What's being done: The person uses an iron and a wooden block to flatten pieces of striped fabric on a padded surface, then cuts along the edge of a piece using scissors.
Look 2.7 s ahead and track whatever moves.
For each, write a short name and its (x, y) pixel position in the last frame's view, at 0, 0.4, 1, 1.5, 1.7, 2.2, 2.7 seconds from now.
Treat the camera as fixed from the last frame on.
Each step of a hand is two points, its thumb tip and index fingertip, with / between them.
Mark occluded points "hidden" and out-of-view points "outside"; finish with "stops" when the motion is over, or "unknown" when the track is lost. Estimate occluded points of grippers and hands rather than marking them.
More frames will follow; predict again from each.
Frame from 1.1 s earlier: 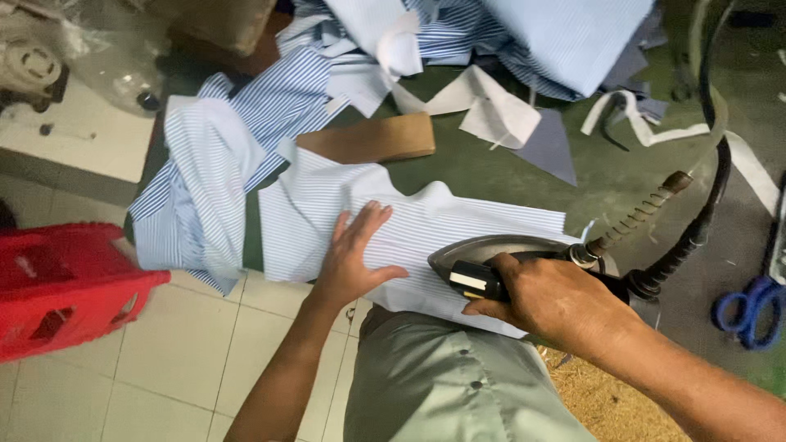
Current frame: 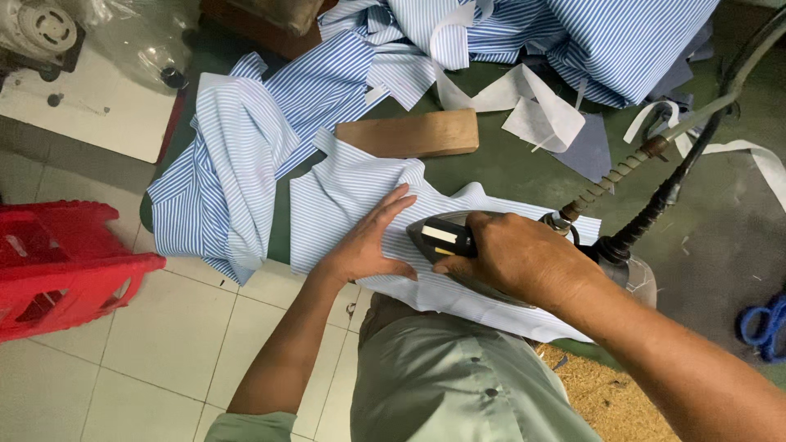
steam iron with black handle: (506, 258) (498, 255) (470, 252) (513, 265) (546, 277) (631, 298) (629, 337)
left hand: (415, 276)/(412, 196) (384, 260)/(331, 197) (405, 285)/(355, 212) (402, 249)/(362, 202) (445, 261)/(428, 192) (441, 269)/(441, 216) (546, 245)/(556, 232)
right hand: (445, 266)/(478, 243) (431, 261)/(465, 242) (401, 256)/(442, 237) (455, 264)/(495, 247) (499, 266)/(538, 251) (589, 272)/(625, 274) (569, 351)/(612, 336)

